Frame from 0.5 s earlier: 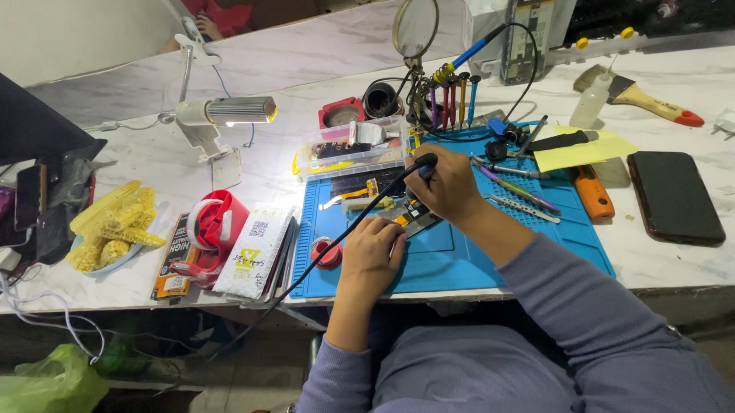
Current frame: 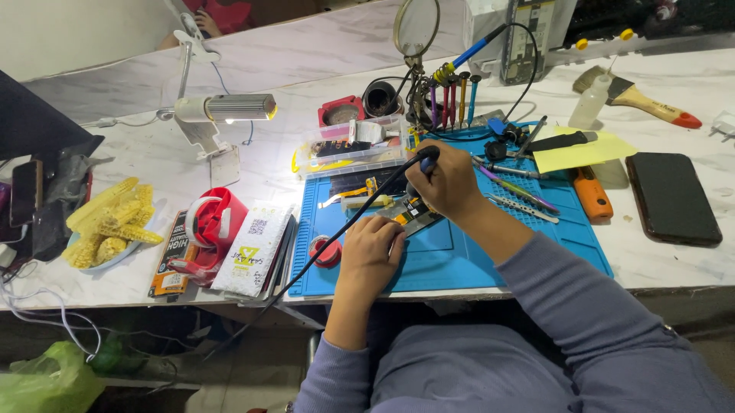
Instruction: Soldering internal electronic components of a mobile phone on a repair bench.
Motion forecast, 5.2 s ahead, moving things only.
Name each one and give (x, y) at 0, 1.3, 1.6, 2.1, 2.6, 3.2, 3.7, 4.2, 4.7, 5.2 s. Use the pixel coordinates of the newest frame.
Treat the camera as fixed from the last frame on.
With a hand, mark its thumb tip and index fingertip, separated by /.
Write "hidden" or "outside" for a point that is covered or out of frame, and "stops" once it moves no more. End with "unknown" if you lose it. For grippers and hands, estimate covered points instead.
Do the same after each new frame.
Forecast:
blue soldering iron with black cord: (427, 164) (428, 167) (428, 171) (424, 171) (421, 177) (382, 223) hidden hidden hidden hidden
phone screen assembly with orange flex cable: (413, 216) (413, 216) (413, 216) (413, 216) (413, 216) (413, 216) (413, 216) (376, 233) (384, 237) (381, 208)
left hand: (405, 234)/(403, 232) (405, 233)/(403, 232) (405, 235)/(403, 233) (406, 235)/(404, 233) (407, 236)/(405, 234) (368, 270)/(414, 258) (171, 329)/(192, 296) (331, 241)/(333, 234) (334, 234)/(333, 228) (311, 241)/(313, 235)
right hand: (407, 156)/(421, 175) (407, 157)/(424, 179) (406, 159)/(424, 179) (406, 160)/(422, 180) (403, 167)/(420, 182) (384, 215)/(372, 213) (411, 180)/(404, 167) (394, 259)/(382, 225) (393, 259)/(381, 219) (390, 235)/(385, 194)

